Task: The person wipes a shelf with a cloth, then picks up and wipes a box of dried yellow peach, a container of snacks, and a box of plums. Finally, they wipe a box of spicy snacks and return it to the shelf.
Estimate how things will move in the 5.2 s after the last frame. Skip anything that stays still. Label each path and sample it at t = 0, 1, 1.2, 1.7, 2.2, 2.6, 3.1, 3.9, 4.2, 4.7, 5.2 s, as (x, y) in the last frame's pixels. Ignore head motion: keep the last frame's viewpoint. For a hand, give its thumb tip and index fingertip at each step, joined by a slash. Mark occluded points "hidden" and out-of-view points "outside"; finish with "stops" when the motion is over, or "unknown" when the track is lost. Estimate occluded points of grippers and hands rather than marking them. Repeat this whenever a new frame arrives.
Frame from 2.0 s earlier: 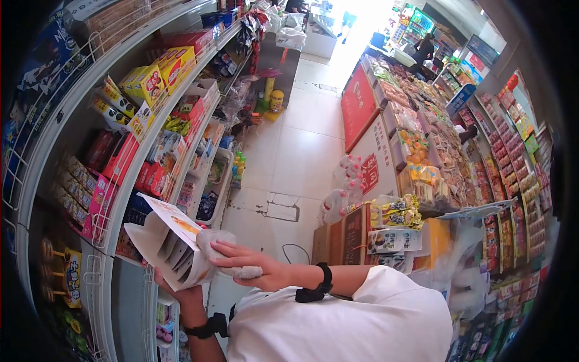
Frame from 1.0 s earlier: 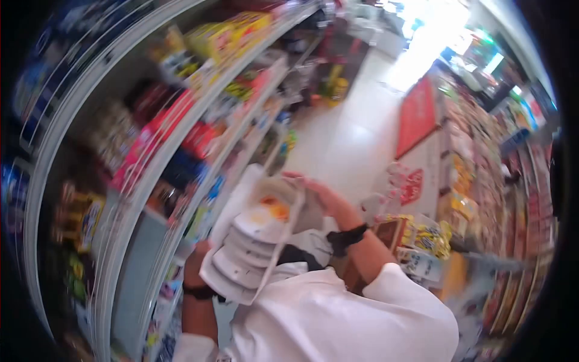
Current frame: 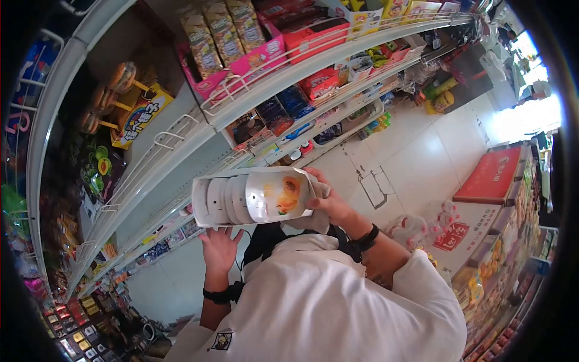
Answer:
white dried yellow peach box: (253, 197) (161, 203) (172, 182) (198, 160) (212, 152) (208, 155) stops
gray cleaning cloth: (313, 205) (214, 217) (235, 225) (322, 274) (308, 287) (304, 294) (301, 302) (274, 333) (271, 336) (287, 335) (352, 315)
yellow and white spicy snack box: (398, 322) (398, 322) (398, 322) (398, 322) (398, 322) (398, 322) (398, 322) (398, 322) (394, 325) (376, 321) (332, 304)
left hand: (195, 233)/(214, 209) (147, 177)/(155, 170) (147, 170)/(156, 171) (169, 159)/(164, 173) (192, 143)/(184, 153) (177, 146)/(188, 144) (192, 180)/(192, 173) (375, 335)/(399, 331) (379, 331)/(403, 326) (362, 332)/(379, 321) (310, 310)/(339, 301)
right hand: (308, 204)/(303, 170) (204, 214)/(220, 180) (235, 221)/(249, 192) (332, 274)/(346, 266) (316, 286)/(325, 282) (309, 294)/(314, 293) (304, 304)/(311, 297) (276, 332)/(274, 328) (270, 335)/(271, 333) (281, 336)/(286, 335) (346, 322)/(347, 313)

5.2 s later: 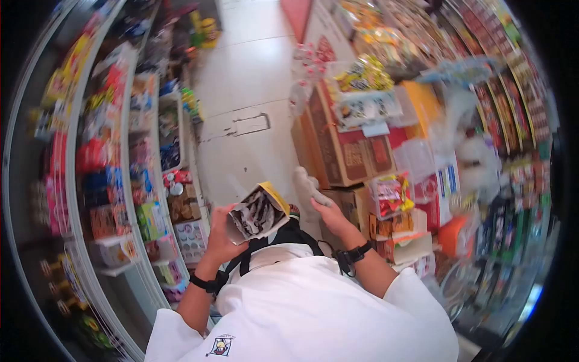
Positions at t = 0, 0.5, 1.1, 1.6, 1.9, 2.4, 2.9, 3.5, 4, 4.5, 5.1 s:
gray cleaning cloth: (308, 190) (167, 217) (130, 201) (120, 158) (114, 181) (111, 190) (114, 201) (110, 175) (135, 183) (136, 181) (144, 155)
yellow and white spicy snack box: (258, 213) (171, 245) (145, 228) (131, 187) (136, 212) (127, 216) (117, 236) (118, 221) (164, 220) (177, 213) (159, 211)
left hand: (246, 238)/(236, 206) (173, 279)/(147, 259) (152, 258)/(127, 247) (143, 216)/(112, 214) (137, 220)/(120, 221) (133, 230)/(124, 228) (128, 242)/(123, 238) (136, 206)/(120, 235) (126, 257)/(132, 219) (156, 246)/(168, 219) (143, 245)/(151, 218)
right hand: (311, 200)/(307, 195) (176, 227)/(176, 220) (135, 200)/(135, 199) (118, 161)/(115, 167) (116, 183)/(120, 185) (125, 200)/(108, 194) (127, 204)/(116, 203) (116, 197)/(107, 175) (145, 191)/(137, 185) (138, 185)/(143, 181) (149, 143)/(147, 149)

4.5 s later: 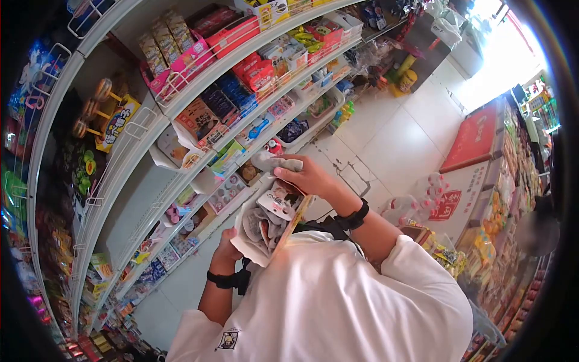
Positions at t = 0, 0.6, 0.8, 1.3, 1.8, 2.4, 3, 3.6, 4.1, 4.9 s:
gray cleaning cloth: (275, 164) (305, 158) (287, 159) (314, 189) (331, 165) (318, 199) (326, 176) (320, 190) (321, 193) (301, 182)
yellow and white spicy snack box: (270, 217) (259, 196) (256, 179) (266, 166) (298, 183) (291, 182) (278, 198) (280, 203) (282, 182) (253, 174)
left hand: (233, 230)/(258, 211) (222, 212)/(247, 194) (231, 196)/(252, 172) (226, 188)/(252, 162) (262, 189)/(285, 175) (261, 203)/(275, 182) (242, 208)/(256, 197) (245, 210)/(255, 201) (222, 197)/(244, 186) (250, 192)/(252, 177)
right hand: (276, 175)/(277, 168) (322, 160)/(310, 154) (291, 180)/(282, 164) (334, 173)/(319, 173) (343, 160)/(326, 157) (325, 172)/(309, 172) (343, 159)/(324, 159) (316, 186)/(307, 174) (320, 184)/(313, 169) (297, 177)/(302, 157)

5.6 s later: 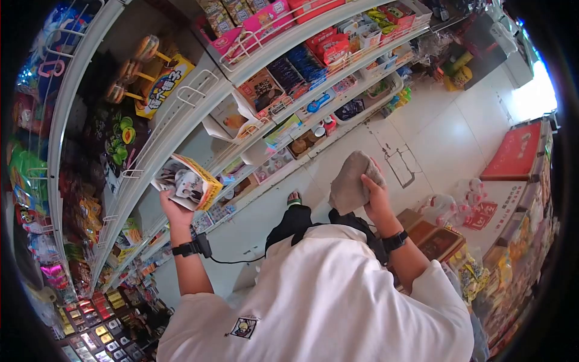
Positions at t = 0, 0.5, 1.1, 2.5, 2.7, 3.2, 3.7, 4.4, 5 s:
gray cleaning cloth: (353, 182) (338, 191) (324, 211) (355, 335) (351, 332) (367, 326) (386, 321) (425, 329) (412, 298)
yellow and white spicy snack box: (188, 183) (200, 148) (217, 143) hidden hidden hidden hidden hidden (213, 142)
white dried plum box: (450, 288) (450, 288) (450, 288) (450, 288) (447, 289) (436, 290) (435, 287) (399, 286) (353, 252)
left hand: (169, 189)/(175, 173) (176, 138)/(186, 134) (196, 133)/(206, 130) (425, 287)/(439, 271) (431, 297)/(449, 283) (422, 293)/(442, 277) (426, 285)/(445, 273) (386, 278)/(406, 264) (320, 241)/(323, 240)
right hand: (363, 176)/(368, 159) (348, 186)/(358, 170) (338, 209)/(346, 198) (353, 339)/(357, 335) (349, 336)/(351, 334) (365, 330)/(366, 328) (384, 325)/(386, 323) (407, 336)/(412, 327) (401, 306)/(409, 296)

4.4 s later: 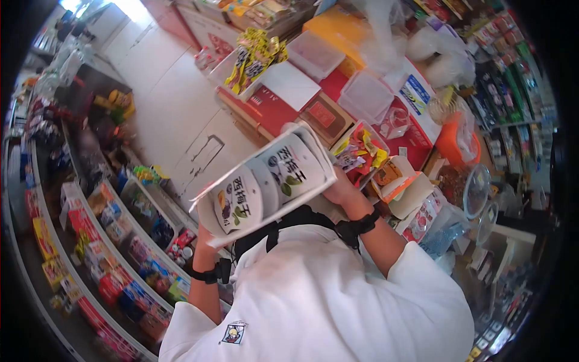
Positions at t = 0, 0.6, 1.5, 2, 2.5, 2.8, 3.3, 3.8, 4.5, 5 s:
gray cleaning cloth: (303, 131) (230, 216) (199, 334) (168, 345) (145, 298) (143, 297) (164, 314) (168, 326) (192, 341) (190, 357)
white dried plum box: (264, 186) (234, 258) (241, 326) (209, 330) (183, 316) (188, 322) (212, 322) (216, 328) (210, 345) (204, 355)
left hand: (238, 230)/(226, 201) (224, 294)/(225, 289) (242, 344)/(232, 340) (222, 354)/(212, 347) (213, 346)/(205, 340) (215, 361)/(199, 338) (222, 351)/(218, 325) (219, 351)/(208, 335) outside/(209, 348) outside/(204, 356)
right hand: (314, 164)/(302, 157) (242, 230)/(232, 217) (208, 337)/(201, 333) (181, 346)/(167, 343) (144, 301)/(143, 294) (148, 301)/(145, 299) (168, 318)/(167, 315) (176, 324)/(165, 325) (209, 335)/(201, 346) (207, 353)/(199, 361)

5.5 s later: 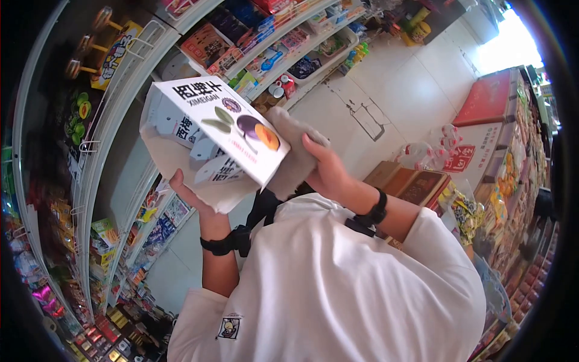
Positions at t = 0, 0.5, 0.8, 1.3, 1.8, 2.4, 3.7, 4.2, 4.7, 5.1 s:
gray cleaning cloth: (295, 152) (282, 160) (306, 118) (300, 140) (274, 153) (246, 167) (229, 126) (243, 111) (261, 118) (253, 131)
white dried plum box: (210, 140) (214, 122) (224, 120) (244, 137) (263, 165) (239, 214) hidden (194, 141) (210, 113) (202, 127)
left hand: (177, 170)/(185, 142) (198, 146)/(204, 118) (205, 148)/(209, 123) (220, 167)/(238, 146) (217, 189)/(206, 158) (169, 225)/(207, 178) unknown
right hand: (305, 136)/(288, 131) (292, 140)/(281, 137) (306, 109)/(296, 106) (281, 119)/(271, 109) (283, 136)/(261, 131) (247, 181)/(232, 174) (246, 144)/(226, 120) (235, 147)/(233, 113) (258, 159)/(250, 122) (258, 146)/(254, 125)

